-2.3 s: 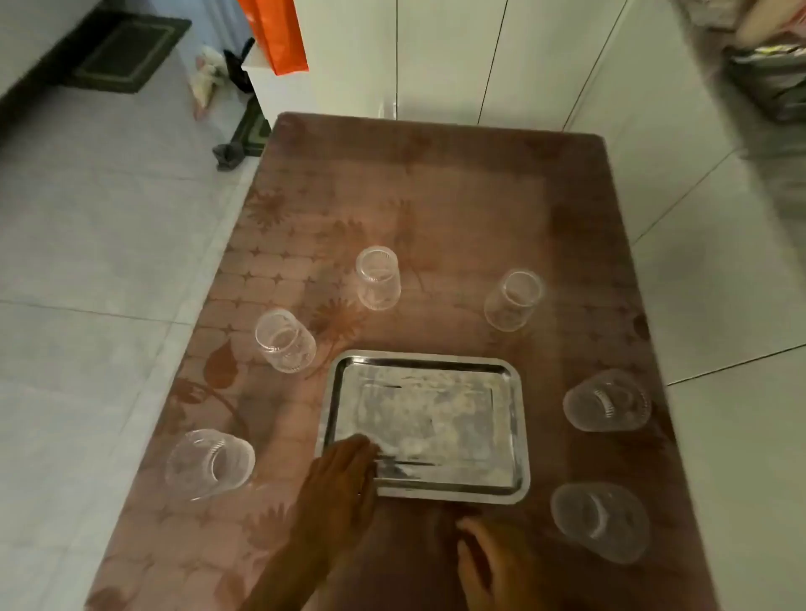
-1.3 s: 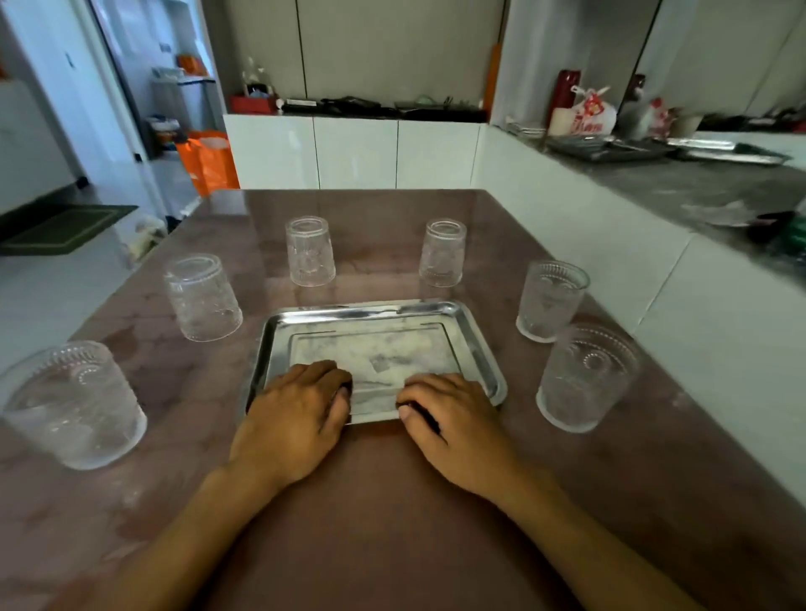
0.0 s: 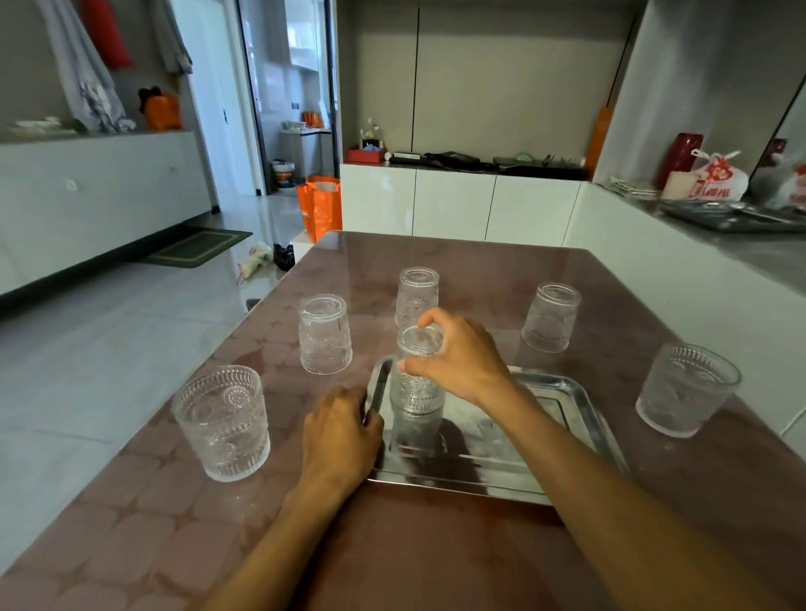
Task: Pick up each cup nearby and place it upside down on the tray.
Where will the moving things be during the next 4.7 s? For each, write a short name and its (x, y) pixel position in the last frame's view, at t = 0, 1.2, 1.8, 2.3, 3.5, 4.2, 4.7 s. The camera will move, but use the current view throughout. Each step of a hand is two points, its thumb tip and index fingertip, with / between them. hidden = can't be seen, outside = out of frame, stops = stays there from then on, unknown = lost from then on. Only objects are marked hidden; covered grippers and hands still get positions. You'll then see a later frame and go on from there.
clear ribbed glass cup: (224, 423) (431, 410) (481, 370) (475, 363) stops
clear ribbed glass cup: (325, 334) (325, 334) (325, 334) (325, 332) (531, 375) stops
clear ribbed glass cup: (685, 391) (685, 391) (685, 391) (685, 391) (685, 391) (685, 391) (649, 366)
left hand: (373, 414)/(366, 425) (476, 469)/(436, 362) (372, 407)/(368, 414) (344, 355)/(302, 324) (397, 416)/(372, 404) (383, 391)/(387, 409) (373, 394)/(385, 394)
right hand: (396, 366)/(415, 325) (460, 370)/(420, 383) (454, 391)/(486, 342) (461, 403)/(501, 343) (510, 403)/(540, 352) (660, 406)/(744, 388) (659, 393)/(687, 355)

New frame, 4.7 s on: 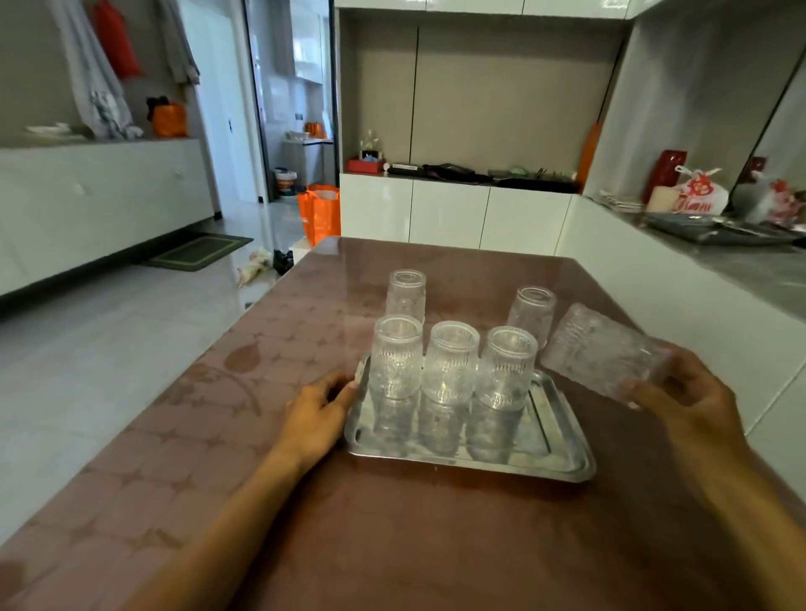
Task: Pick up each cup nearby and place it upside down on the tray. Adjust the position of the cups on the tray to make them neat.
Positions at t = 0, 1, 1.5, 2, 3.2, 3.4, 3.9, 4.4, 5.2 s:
clear ribbed glass cup: (602, 355) (387, 399) stops
clear ribbed glass cup: (530, 316) (530, 316) (531, 311) (570, 299) (451, 401) stops
clear ribbed glass cup: (405, 296) (405, 296) (405, 296) (405, 296) (405, 296) (411, 298) (420, 264) (557, 358) (517, 409)
left hand: (358, 381)/(369, 382) (341, 388)/(365, 375) (385, 323)/(398, 320) (378, 327)/(387, 322) (393, 289)/(391, 275) (414, 292)/(406, 263) (442, 269)/(426, 228) (524, 323)/(504, 249) (358, 432)/(370, 356)
right hand: (609, 379)/(630, 343) (384, 364)/(395, 336) (513, 320)/(536, 291) (577, 297)/(606, 287) (457, 383)/(474, 358) (447, 397)/(464, 369) (491, 371)/(518, 335) (511, 372)/(565, 319) (539, 451)/(546, 362)

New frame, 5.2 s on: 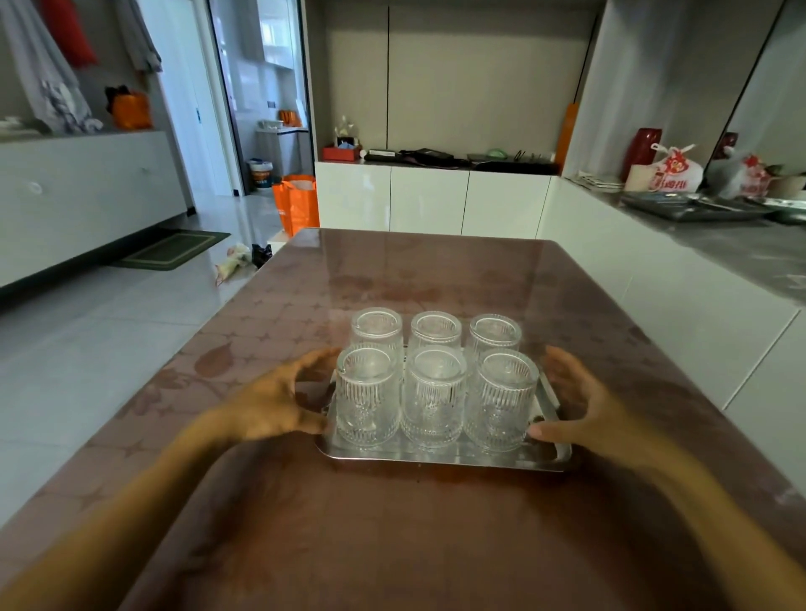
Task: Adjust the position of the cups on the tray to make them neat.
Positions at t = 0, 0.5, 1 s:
left hand: (338, 433)/(348, 352) (339, 420)/(359, 339) (326, 398)/(347, 325)
right hand: (524, 441)/(529, 349) (521, 440)/(500, 354) (538, 423)/(516, 342)

